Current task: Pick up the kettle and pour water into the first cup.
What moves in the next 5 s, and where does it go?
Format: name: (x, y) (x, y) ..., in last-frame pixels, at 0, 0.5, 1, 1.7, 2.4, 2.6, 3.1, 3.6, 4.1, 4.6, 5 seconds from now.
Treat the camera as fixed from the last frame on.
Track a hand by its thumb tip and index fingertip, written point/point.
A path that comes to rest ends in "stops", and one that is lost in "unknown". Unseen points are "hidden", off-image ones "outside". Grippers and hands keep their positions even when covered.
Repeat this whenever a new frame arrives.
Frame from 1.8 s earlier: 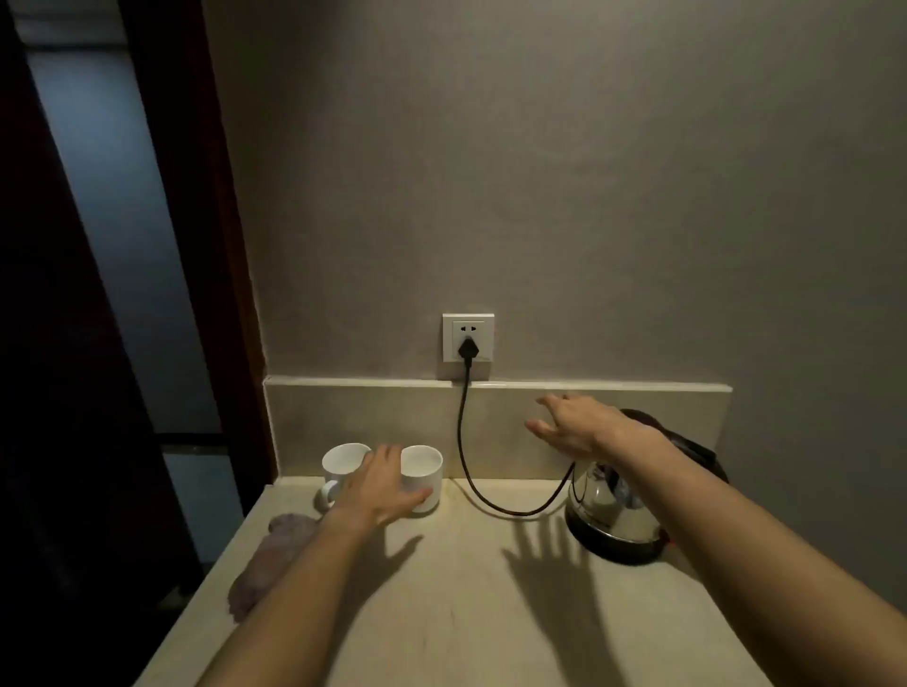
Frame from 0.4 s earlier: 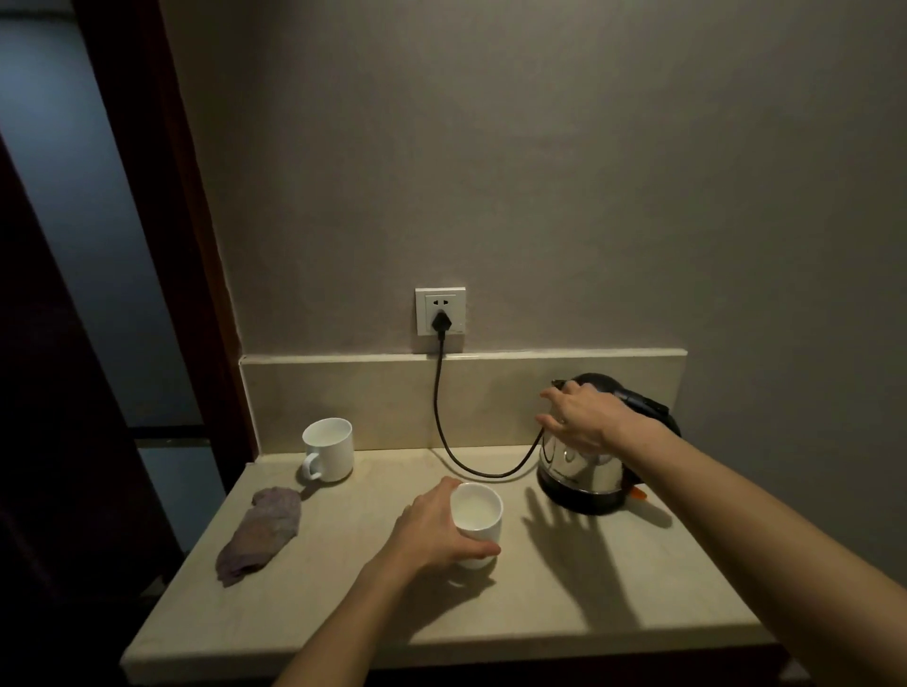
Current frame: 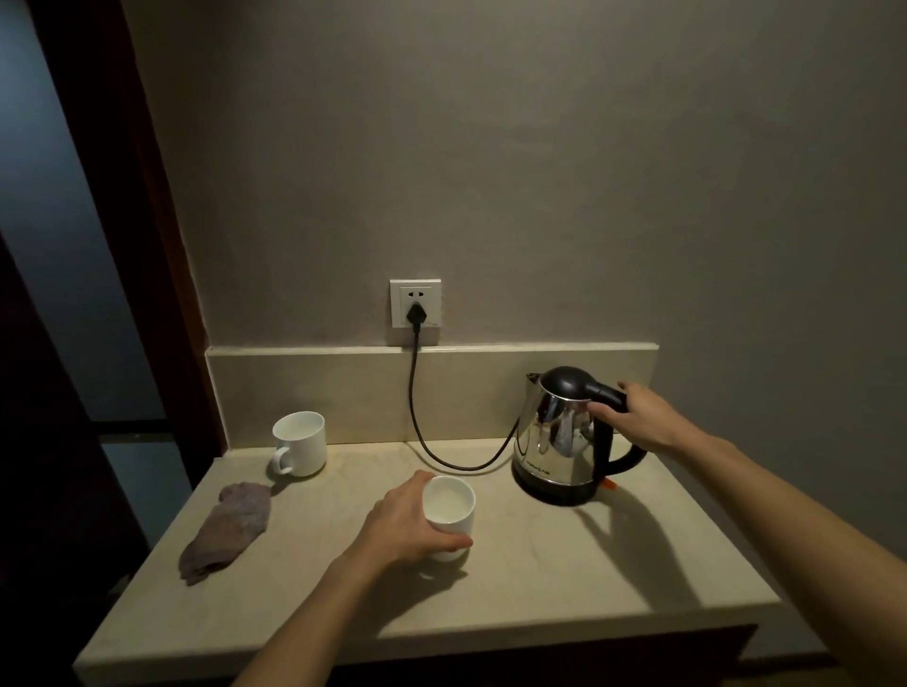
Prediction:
steel electric kettle: (564, 433) (564, 435) (560, 434) (557, 422) (539, 479) (541, 488) (549, 501) (554, 499) (551, 490) (547, 485) (544, 483)
right hand: (588, 406)/(605, 405) (592, 430)/(594, 431) (577, 418)/(586, 443) (593, 382)/(601, 411) (551, 408)/(574, 437) (548, 415)/(571, 445) (546, 431)/(572, 454) (541, 427)/(568, 449) (526, 415)/(554, 437) (520, 414)/(551, 434) (515, 414)/(549, 433)

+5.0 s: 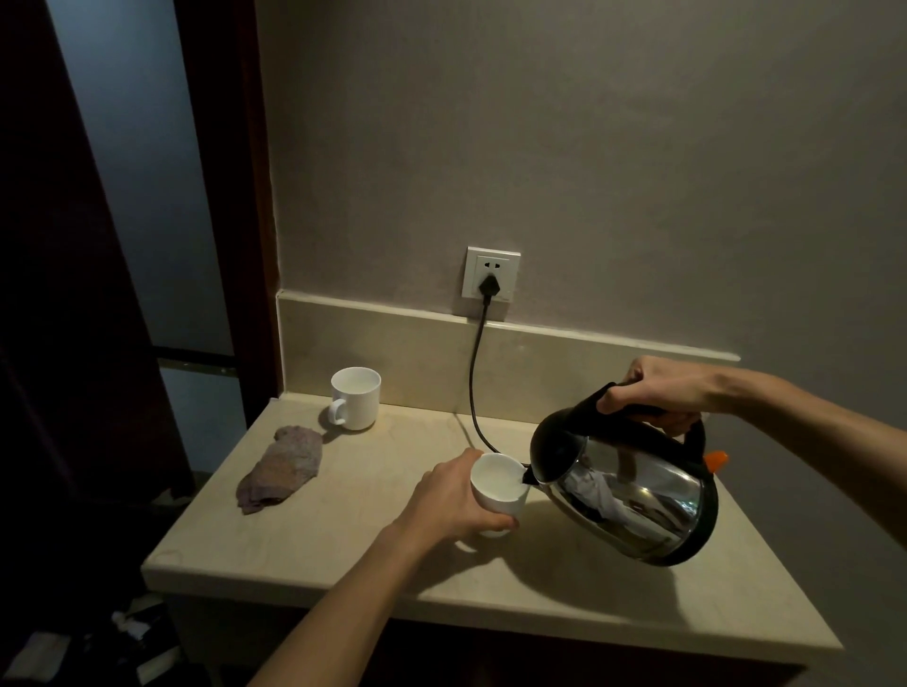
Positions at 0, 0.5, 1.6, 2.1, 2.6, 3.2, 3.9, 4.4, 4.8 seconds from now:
right hand: (599, 405)/(633, 431) (594, 401)/(627, 422) (583, 398)/(614, 417) (580, 396)/(613, 414) (579, 396)/(612, 412) stops

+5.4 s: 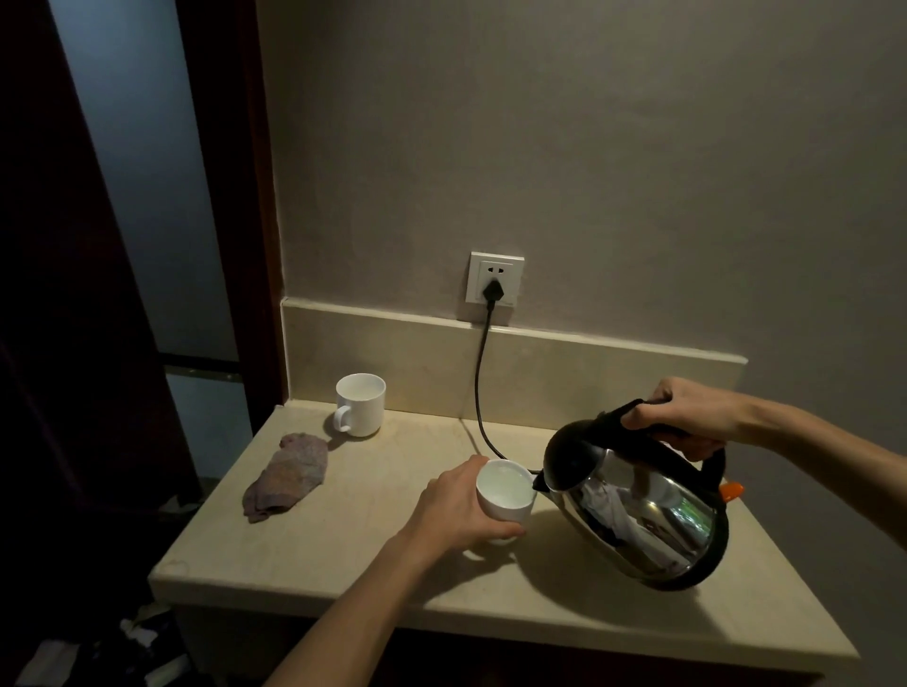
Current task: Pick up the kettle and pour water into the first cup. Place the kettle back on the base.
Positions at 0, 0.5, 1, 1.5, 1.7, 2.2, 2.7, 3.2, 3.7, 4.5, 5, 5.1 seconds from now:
steel electric kettle: (635, 499) (627, 452) (623, 405) (630, 432) (629, 432) (626, 433) (618, 433) (629, 442) stops
white mug: (505, 500) (505, 501) (505, 499) (504, 498) (504, 498) (505, 499) (504, 499) (505, 498) (488, 474) (456, 418) stops
left hand: (528, 527)/(498, 463) (528, 528)/(498, 467) (532, 531)/(502, 465) (530, 530)/(501, 467) (530, 530)/(501, 467) (529, 531)/(499, 467) (526, 527)/(497, 469) (527, 527)/(497, 468) (510, 500)/(482, 451) (480, 435)/(451, 398) stops
right hand: (624, 421)/(652, 451) (674, 384)/(703, 418) (688, 370)/(696, 403) (688, 409)/(683, 440) (683, 411)/(678, 442) (678, 413)/(671, 446) (666, 413)/(657, 439) (687, 424)/(675, 451) (689, 425)/(676, 454) (688, 426)/(683, 460) stops

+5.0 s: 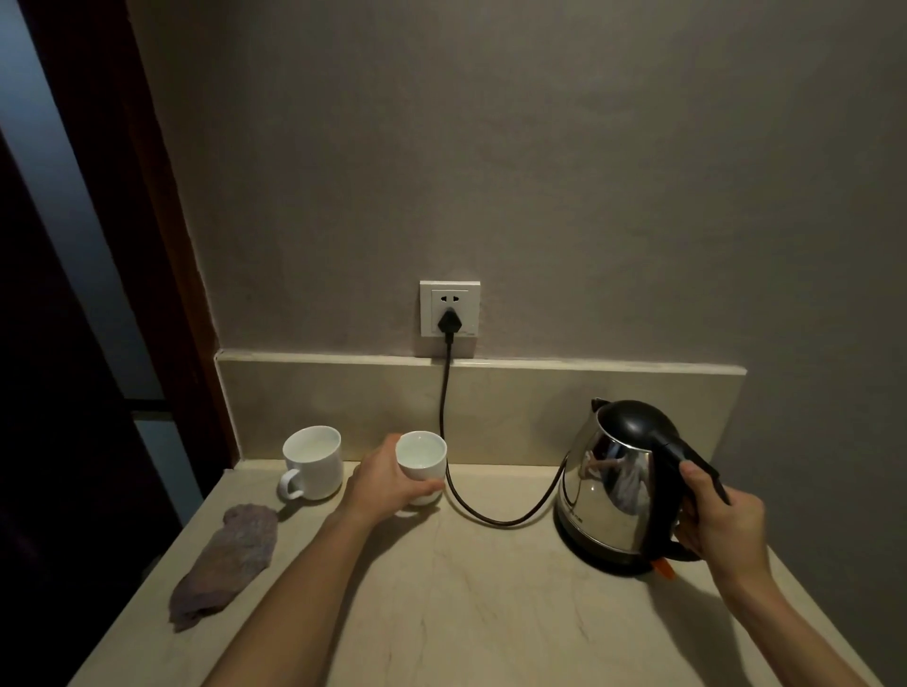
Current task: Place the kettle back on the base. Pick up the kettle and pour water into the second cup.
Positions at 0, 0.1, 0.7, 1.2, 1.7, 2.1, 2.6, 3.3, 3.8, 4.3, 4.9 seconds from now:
steel electric kettle: (619, 483) (620, 485) (622, 485) (631, 487) (629, 485) (627, 488) (628, 488) (627, 490) (613, 476) (579, 538) (600, 561)
white mug: (313, 463) (313, 463) (314, 462) (315, 460) (317, 461) (326, 456) (388, 525) (467, 562) stops
left hand: (447, 486)/(412, 445) (447, 483)/(411, 442) (382, 476)/(339, 412) (344, 481)/(286, 458) (343, 470)/(288, 453) (353, 465)/(295, 439) (418, 543)/(368, 503) (494, 597)/(458, 524) (496, 598)/(458, 522) (477, 604)/(459, 521) (479, 605)/(465, 525)
right hand: (685, 467)/(683, 510) (684, 467)/(683, 511) (681, 464)/(673, 507) (681, 464)/(682, 510) (678, 463)/(686, 514) (680, 465)/(682, 513) (681, 464)/(677, 508) (682, 454)/(679, 493) (668, 426)/(668, 468) (614, 434)/(651, 476) (573, 455)/(621, 474)

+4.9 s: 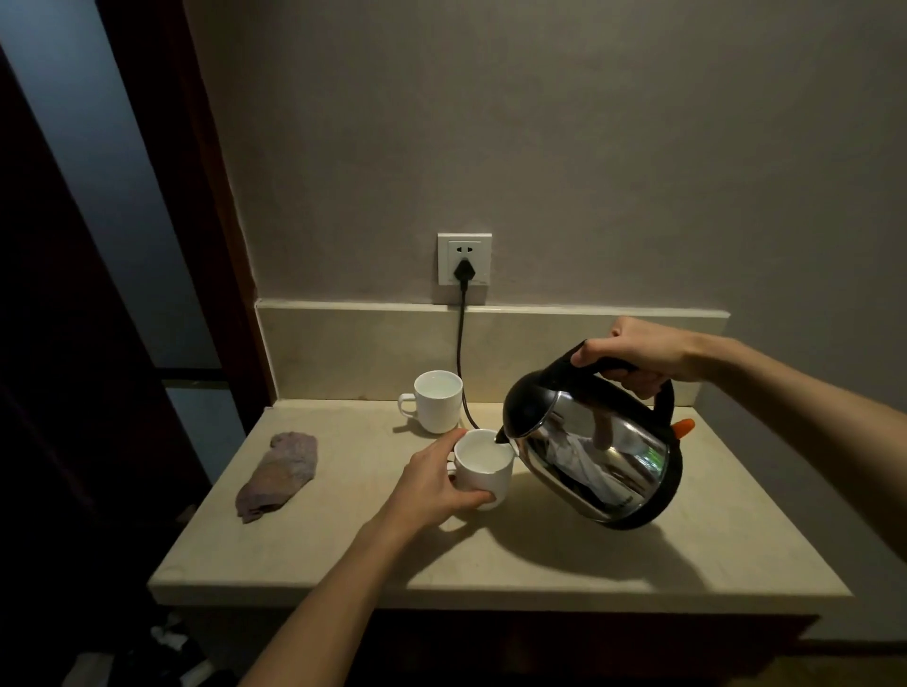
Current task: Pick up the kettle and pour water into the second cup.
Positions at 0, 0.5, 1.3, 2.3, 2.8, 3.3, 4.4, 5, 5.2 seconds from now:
steel electric kettle: (592, 445) (600, 445) (596, 435) (589, 426) (588, 425) (587, 423) (581, 418) stops
left hand: (494, 498)/(482, 436) (498, 496)/(480, 436) (511, 489)/(481, 436) stops
right hand: (573, 364)/(611, 380) (568, 363)/(608, 381) (546, 358)/(583, 368) (528, 357)/(566, 359) (524, 361)/(562, 358) (518, 361)/(557, 358) (508, 364)/(548, 356) stops

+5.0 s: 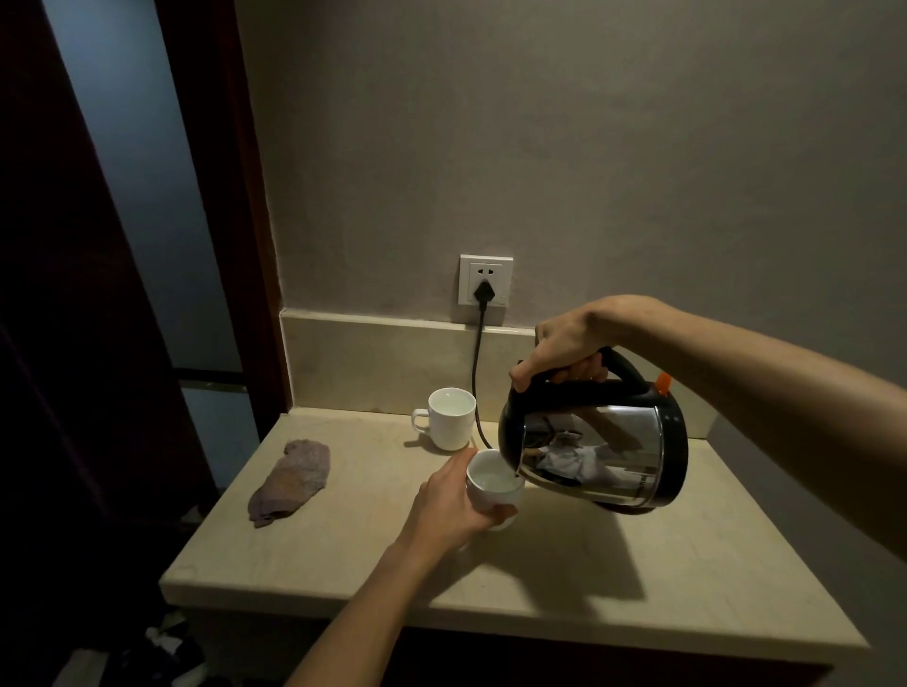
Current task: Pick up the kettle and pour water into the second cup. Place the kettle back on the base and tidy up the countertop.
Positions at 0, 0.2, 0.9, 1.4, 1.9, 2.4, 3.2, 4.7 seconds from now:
steel electric kettle: (592, 443) (593, 444) (590, 441) (589, 440) (586, 447) (592, 449) (617, 490) (639, 419)
right hand: (520, 389)/(561, 382) (519, 389)/(560, 384) (515, 390)/(554, 383) (512, 390)/(550, 382) (523, 380)/(562, 379) (579, 363)/(613, 387) (605, 399)/(646, 422) (694, 388)/(696, 418)

